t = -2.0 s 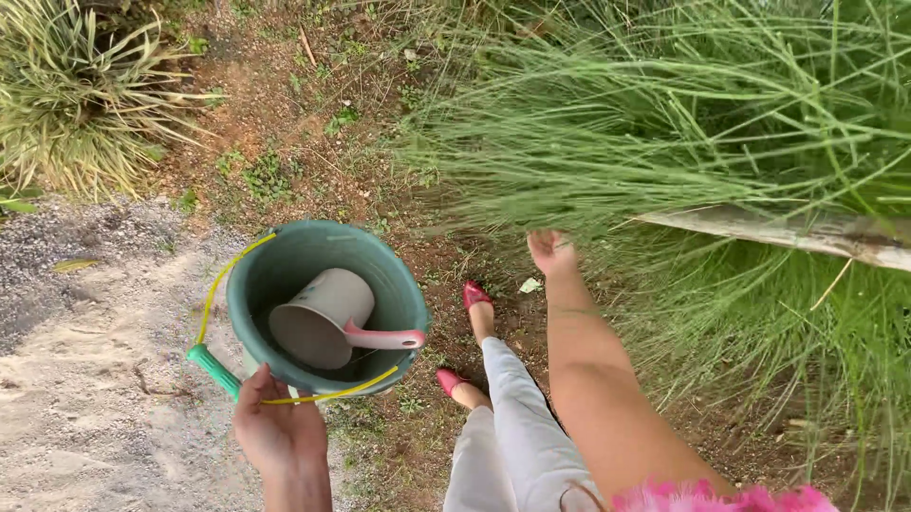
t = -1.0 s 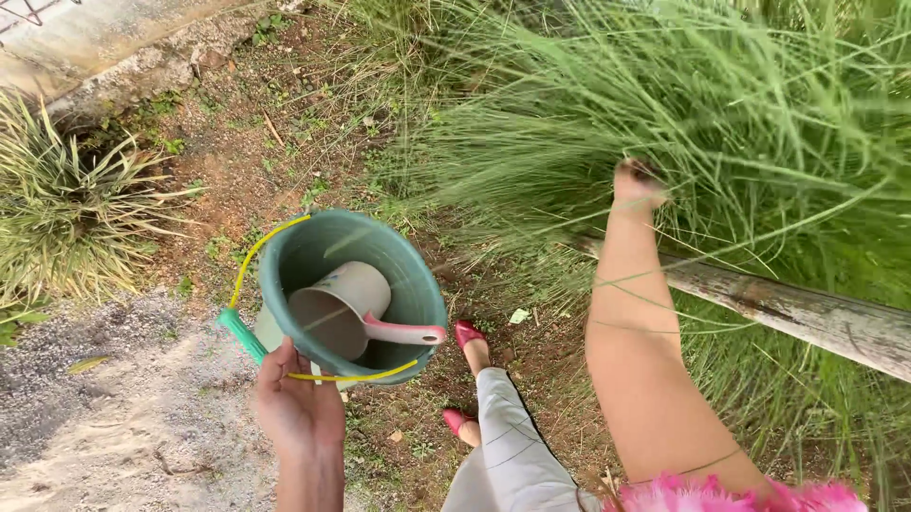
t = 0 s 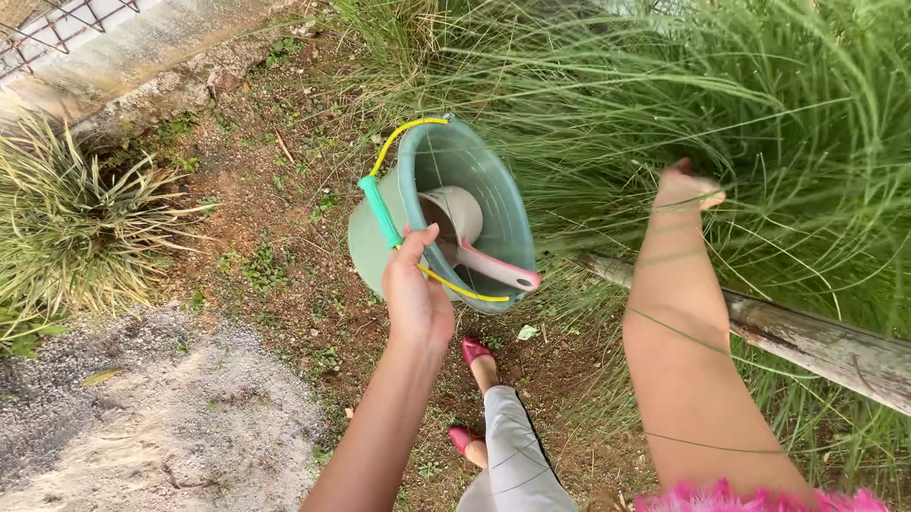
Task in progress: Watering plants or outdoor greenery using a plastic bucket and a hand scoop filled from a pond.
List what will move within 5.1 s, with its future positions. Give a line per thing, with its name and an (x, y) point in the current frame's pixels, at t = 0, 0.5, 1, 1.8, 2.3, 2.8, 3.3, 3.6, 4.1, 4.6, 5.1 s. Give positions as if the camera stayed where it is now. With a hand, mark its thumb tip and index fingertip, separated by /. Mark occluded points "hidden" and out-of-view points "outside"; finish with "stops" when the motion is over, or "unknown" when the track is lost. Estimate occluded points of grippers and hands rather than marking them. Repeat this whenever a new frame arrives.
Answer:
green plastic bucket with yellow handle: (443, 220) (455, 210) (427, 226) (398, 266) (392, 258) (463, 187) (454, 215) (447, 238) (385, 387) outside outside
white plastic scoop with pink handle: (451, 222) (461, 215) (438, 231) (406, 271) (404, 261) (478, 193) (475, 220) (462, 244) (391, 395) outside outside
left hand: (427, 230)/(413, 225) (432, 228)/(420, 219) (418, 233)/(407, 226) (373, 289)/(364, 275) (380, 261)/(370, 254) (458, 192)/(448, 181) (465, 212)/(453, 198) (439, 246)/(424, 227) (347, 406)/(343, 377) outside outside
right hand: (713, 189)/(704, 171) (730, 210)/(724, 201) (615, 202)/(618, 202) (491, 237)/(494, 228) (568, 179)/(585, 157) (734, 151)/(768, 142) (706, 138)/(743, 129) (643, 142)/(661, 139) (567, 275)/(568, 258) (497, 454)/(498, 427) outside/(397, 463)

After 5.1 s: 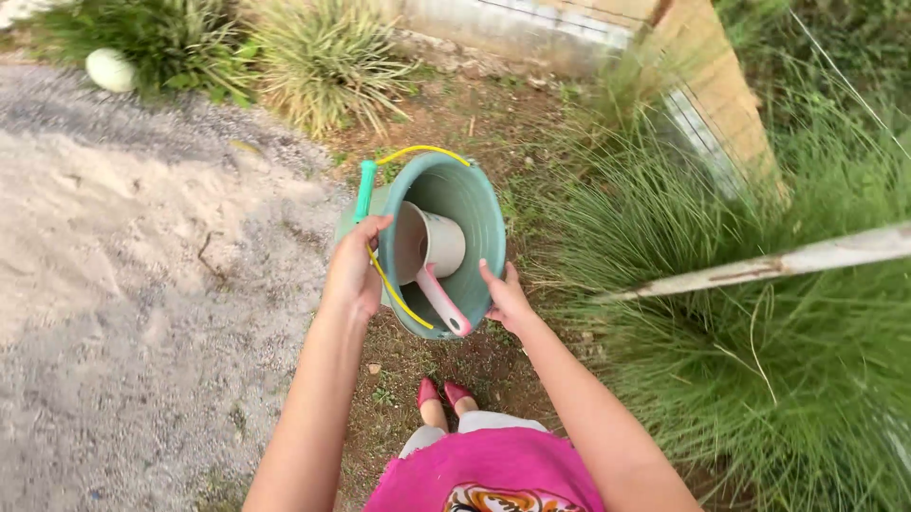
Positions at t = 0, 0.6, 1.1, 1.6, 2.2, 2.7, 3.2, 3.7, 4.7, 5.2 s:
green plastic bucket with yellow handle: (426, 245) (104, 501) outside outside outside outside hidden hidden hidden hidden
white plastic scoop with pink handle: (430, 245) (116, 493) outside outside outside hidden hidden hidden hidden hidden
left hand: (383, 214)/(385, 217) outside outside outside unknown
right hand: (480, 261)/(504, 260) (204, 410)/(215, 394) outside outside outside outside unknown

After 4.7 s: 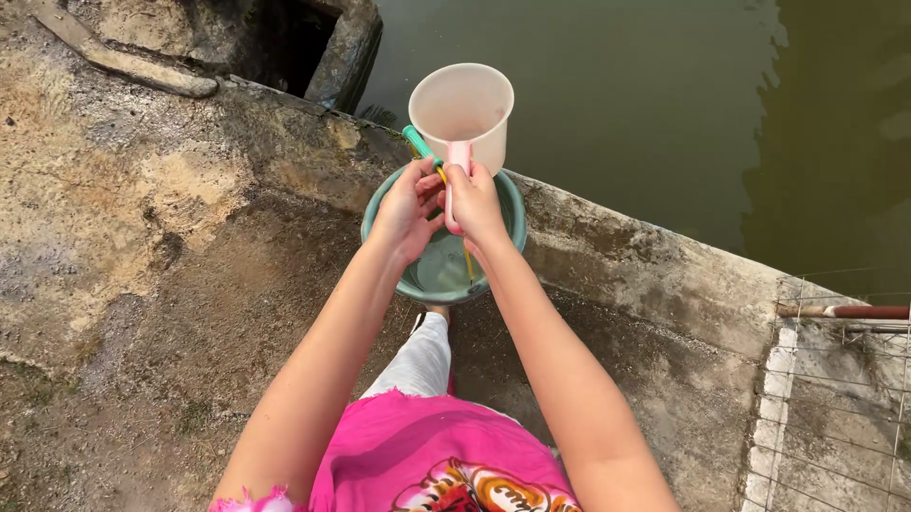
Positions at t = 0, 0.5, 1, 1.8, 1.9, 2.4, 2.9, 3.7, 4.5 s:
green plastic bucket with yellow handle: (443, 232) (383, 64) outside (348, 66) (350, 74) (358, 100) (354, 103) (362, 96) (356, 92)
white plastic scoop with pink handle: (461, 117) outside outside (334, 37) (341, 49) (403, 74) (450, 93) (413, 100) (376, 53)
left hand: (425, 159)/(437, 174) (386, 24)/(401, 45) outside (336, 33)/(343, 38) (336, 43)/(345, 48) (319, 94)/(325, 101) (313, 107)/(318, 113) (333, 80)/(341, 84) (338, 62)/(343, 63)
right hand: (449, 164)/(446, 165) (404, 36)/(402, 42) outside (334, 40)/(335, 39) (334, 51)/(337, 53) (364, 59)/(361, 63) (444, 113)/(452, 107) (419, 114)/(418, 118) (394, 77)/(397, 75)

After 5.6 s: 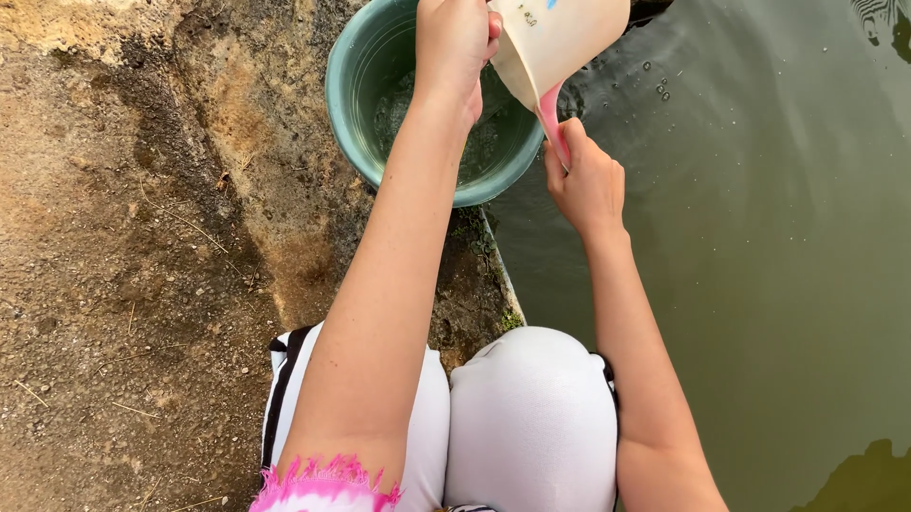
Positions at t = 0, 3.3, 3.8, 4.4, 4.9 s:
green plastic bucket with yellow handle: (440, 97) hidden hidden (428, 100) (466, 96)
white plastic scoop with pink handle: (557, 41) hidden (661, 182) (544, 207) (619, 101)
right hand: (549, 145)/(563, 140) (558, 102)/(566, 107) (616, 199)/(634, 201) (528, 225)/(528, 233) (594, 143)/(598, 146)

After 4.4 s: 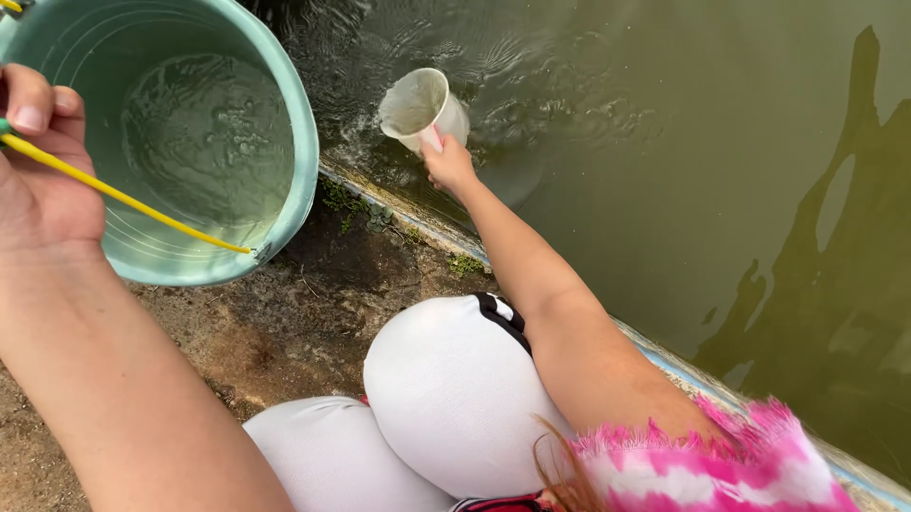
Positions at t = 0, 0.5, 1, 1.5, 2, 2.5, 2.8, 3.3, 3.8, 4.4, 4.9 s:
green plastic bucket with yellow handle: (164, 135) (120, 147) (84, 167) outside outside hidden hidden hidden hidden hidden hidden
white plastic scoop with pink handle: (423, 110) outside outside hidden hidden hidden hidden hidden hidden hidden hidden
left hand: outside outside outside/(7, 103) outside unknown
right hand: (421, 142)/(430, 146) (376, 29)/(388, 24) outside unknown

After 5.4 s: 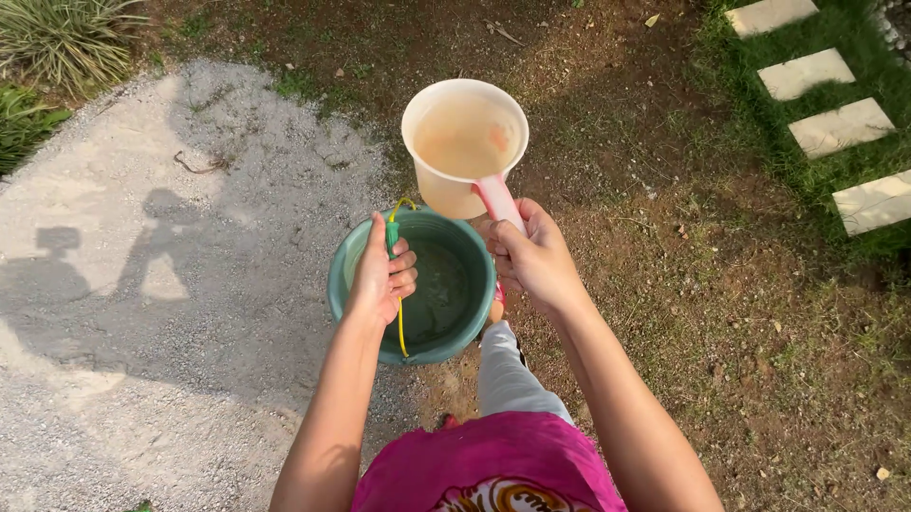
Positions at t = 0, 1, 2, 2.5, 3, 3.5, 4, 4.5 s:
green plastic bucket with yellow handle: (413, 284) outside outside outside outside outside stops
white plastic scoop with pink handle: (464, 145) outside outside outside outside outside outside outside
left hand: (371, 216)/(392, 257) outside outside outside outside outside stops
right hand: (491, 228)/(492, 221) outside outside outside outside outside outside outside

